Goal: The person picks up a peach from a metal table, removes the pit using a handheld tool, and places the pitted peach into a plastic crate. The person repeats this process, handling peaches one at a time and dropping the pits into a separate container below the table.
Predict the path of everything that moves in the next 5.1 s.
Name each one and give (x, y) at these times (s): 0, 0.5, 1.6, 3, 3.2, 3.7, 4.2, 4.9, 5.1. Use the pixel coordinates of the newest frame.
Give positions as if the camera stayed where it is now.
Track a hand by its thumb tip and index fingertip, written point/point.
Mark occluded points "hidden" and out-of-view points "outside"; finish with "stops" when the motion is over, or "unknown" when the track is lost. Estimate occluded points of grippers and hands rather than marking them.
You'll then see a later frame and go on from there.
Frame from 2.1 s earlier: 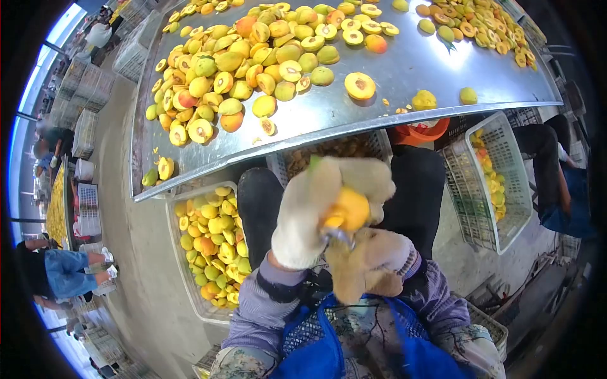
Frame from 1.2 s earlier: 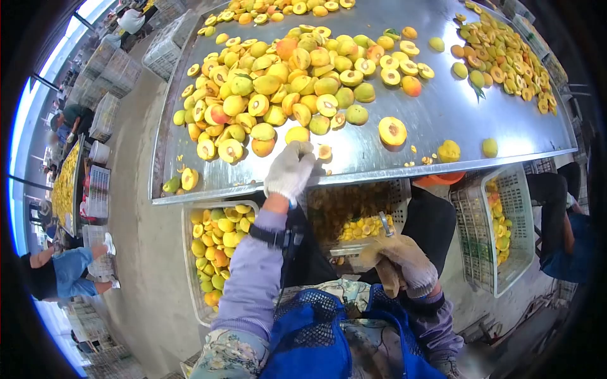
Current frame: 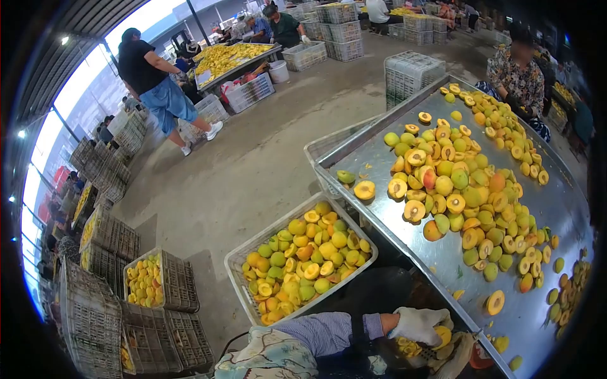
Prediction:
metal loop pitting tool: (429, 352) (431, 342) (438, 358) (436, 346) (438, 347) (454, 352) (454, 351) (461, 352) (459, 356)
yellow peach half: (441, 336) (449, 309) (471, 348) hidden hidden hidden hidden hidden hidden
greenish peach half: (490, 272) (490, 272) (490, 272) (490, 272) (490, 272) (490, 272) (488, 282) (471, 338) (470, 335)
small peach scrap: (458, 294) (458, 294) (458, 294) (458, 294) (467, 293) (451, 317) hidden hidden hidden
left hand: (439, 341)/(447, 328) (447, 303)/(454, 297) (469, 338)/(473, 327) (415, 274)/(419, 265) (464, 295)/(471, 295) (463, 313)/(462, 308) (486, 291)/(496, 276) (494, 323)/(494, 319) (491, 328)/(490, 317)
right hand: (451, 343)/(460, 331) (424, 345)/(420, 342) (432, 360)/(415, 362) (430, 355)/(413, 361) (431, 358)/(414, 361) (443, 358)/(430, 361) (447, 354)/(436, 357) (454, 358)/(446, 358) (450, 361)/(447, 360)

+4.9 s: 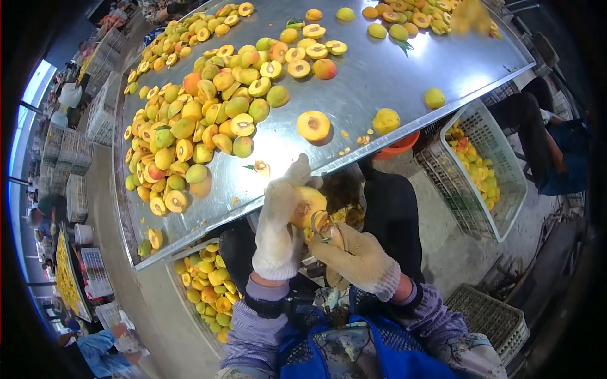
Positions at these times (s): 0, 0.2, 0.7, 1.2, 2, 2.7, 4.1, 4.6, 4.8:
metal loop pitting tool: (322, 226) (327, 232) (327, 235) (332, 237) (334, 251) (327, 283) (318, 234) (311, 245) (313, 256)
greenish peach half: (307, 207) (297, 212) (313, 225) (310, 222) (334, 231) (316, 253) hidden hidden hidden
large orange peach half: (313, 126) (313, 126) (313, 126) (313, 126) (313, 126) (313, 126) (284, 197) (296, 232) (303, 234)
left hand: (282, 184)/(299, 163) (281, 197)/(287, 173) (312, 206)/(313, 188) (290, 196)/(309, 183) (323, 221)/(337, 198) (271, 214)/(322, 213) (287, 208)/(296, 173) (260, 242)/(277, 193) (288, 240)/(294, 200)
right hand: (317, 248)/(322, 247) (318, 255)/(327, 246) (324, 248)/(327, 250) (325, 257)/(324, 260) (328, 274)/(325, 279) (340, 298)/(316, 293) (313, 254)/(319, 261) (302, 271)/(309, 260) (304, 275)/(308, 280)

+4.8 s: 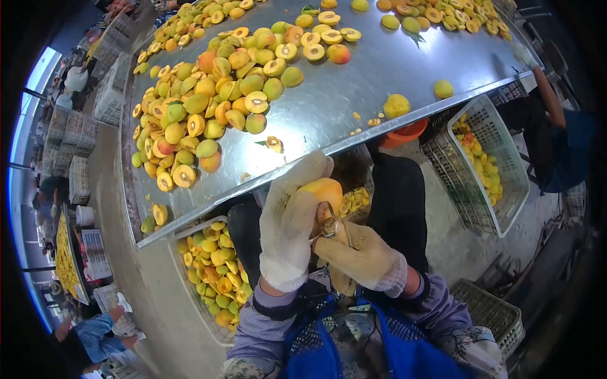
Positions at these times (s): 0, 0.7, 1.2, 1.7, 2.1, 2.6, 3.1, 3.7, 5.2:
metal loop pitting tool: (327, 224) (340, 244) (342, 224) (319, 215) (337, 200) (396, 178) (376, 183) (343, 216) (332, 226)
large orange peach half: (321, 197) (351, 227) (246, 225) hidden hidden hidden hidden hidden hidden
bumpy yellow peach half: (396, 106) (396, 106) (396, 106) (396, 106) (396, 106) (405, 102) (331, 137) (338, 205) (326, 210)
left hand: (308, 198)/(313, 164) (333, 225)/(356, 183) (219, 210)/(237, 189) (280, 153)/(280, 146) (288, 156)/(287, 164) (399, 110)/(413, 102) (318, 106)/(334, 114) (312, 182)/(334, 163) (321, 200)/(331, 174)
right hand: (318, 241)/(320, 250) (351, 267)/(326, 273) (361, 244)/(338, 249) (323, 242)/(318, 256) (337, 219)/(336, 240) (389, 197)/(385, 216) (370, 204)/(370, 220) (340, 237)/(342, 233) (323, 254)/(323, 274)

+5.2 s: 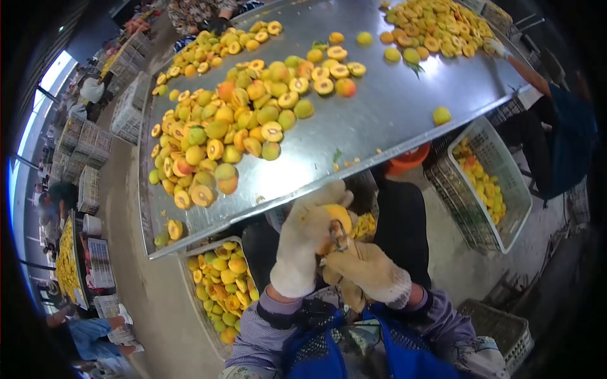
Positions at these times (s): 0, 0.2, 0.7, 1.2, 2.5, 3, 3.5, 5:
metal loop pitting tool: (339, 236) (337, 238) (339, 251) (339, 245) (332, 244) (337, 255) (355, 259) (344, 267)
bumpy yellow peach half: (334, 222) (328, 229) (328, 233) (329, 227) (316, 230) (327, 234) (340, 242) (341, 252)
left hand: (329, 210)/(338, 192) (298, 207)/(324, 188) (334, 226)/(336, 205) (334, 220)/(333, 189) (296, 221)/(313, 198) (313, 234)/(321, 204) (355, 241)/(362, 217) (351, 255)/(353, 225)
right hand: (331, 259)/(330, 278) (328, 259)/(330, 253) (329, 265)/(326, 276) (334, 259)/(333, 280) (326, 266)/(331, 260) (326, 269)/(325, 273) (362, 276)/(341, 280) (363, 278)/(337, 284)

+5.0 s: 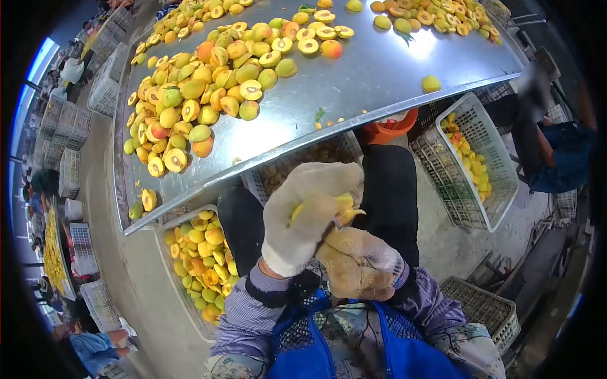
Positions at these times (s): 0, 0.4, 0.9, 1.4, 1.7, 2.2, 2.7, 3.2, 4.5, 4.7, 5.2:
metal loop pitting tool: (330, 230) (323, 210) (317, 222) (313, 199) (280, 212) (270, 228) (279, 185) (321, 106) (320, 108) (318, 111) (310, 169)
bumpy yellow peach half: (327, 209) (328, 196) (311, 190) hidden hidden hidden hidden hidden hidden hidden hidden
yellow peach half: hidden hidden hidden hidden hidden hidden hidden hidden (286, 100) (272, 98) (302, 168)
bunch of peach halves: hidden hidden hidden hidden hidden hidden (187, 111) (218, 91) (241, 117) (240, 129) (240, 129)
left hand: (340, 208)/(341, 177) (289, 166)/(328, 156) (275, 160)/(313, 150) (184, 258)/(188, 253) (218, 298)/(219, 300) (258, 307)/(249, 299) (216, 279)/(210, 270) (231, 98)/(223, 80) (291, 109)/(293, 90) (257, 89)/(268, 82) (295, 167)/(302, 147)
right hand: (352, 243)/(322, 250) (331, 217)/(313, 228) (330, 263)/(310, 259) (322, 206)/(317, 224) (293, 220)/(295, 244) (275, 231)/(281, 258) (282, 199)/(280, 228) (314, 114)/(311, 136) (313, 118)/(309, 140) (310, 124)/(310, 142) (302, 187)/(298, 195)

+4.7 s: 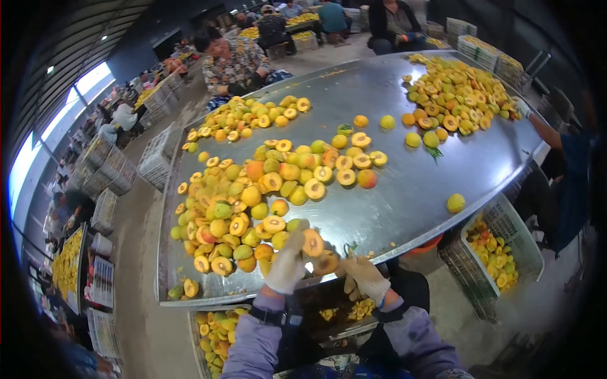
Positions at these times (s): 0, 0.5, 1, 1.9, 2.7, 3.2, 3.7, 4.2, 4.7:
metal loop pitting tool: (350, 252) (337, 309) (350, 312) (323, 337) (332, 350) (347, 348) (342, 349) (337, 349) (333, 350)
yellow peach half: (312, 243) (331, 305) (312, 320) (309, 334) (322, 340) (325, 339) stops
left hand: (300, 236)/(309, 224) (325, 307)/(334, 288) (324, 330)/(326, 306) (284, 325)/(305, 300) (311, 353)/(314, 315) (338, 353)/(340, 313) (347, 334)/(353, 317) (344, 335)/(352, 319) (302, 316)/(342, 311)
right hand: (342, 265)/(341, 276) (329, 322)/(325, 324) (336, 328)/(337, 327) (318, 358)/(317, 348) (324, 361)/(323, 367) (336, 355)/(328, 370) (338, 353)/(330, 376) (348, 360)/(331, 357) (337, 364)/(324, 359)

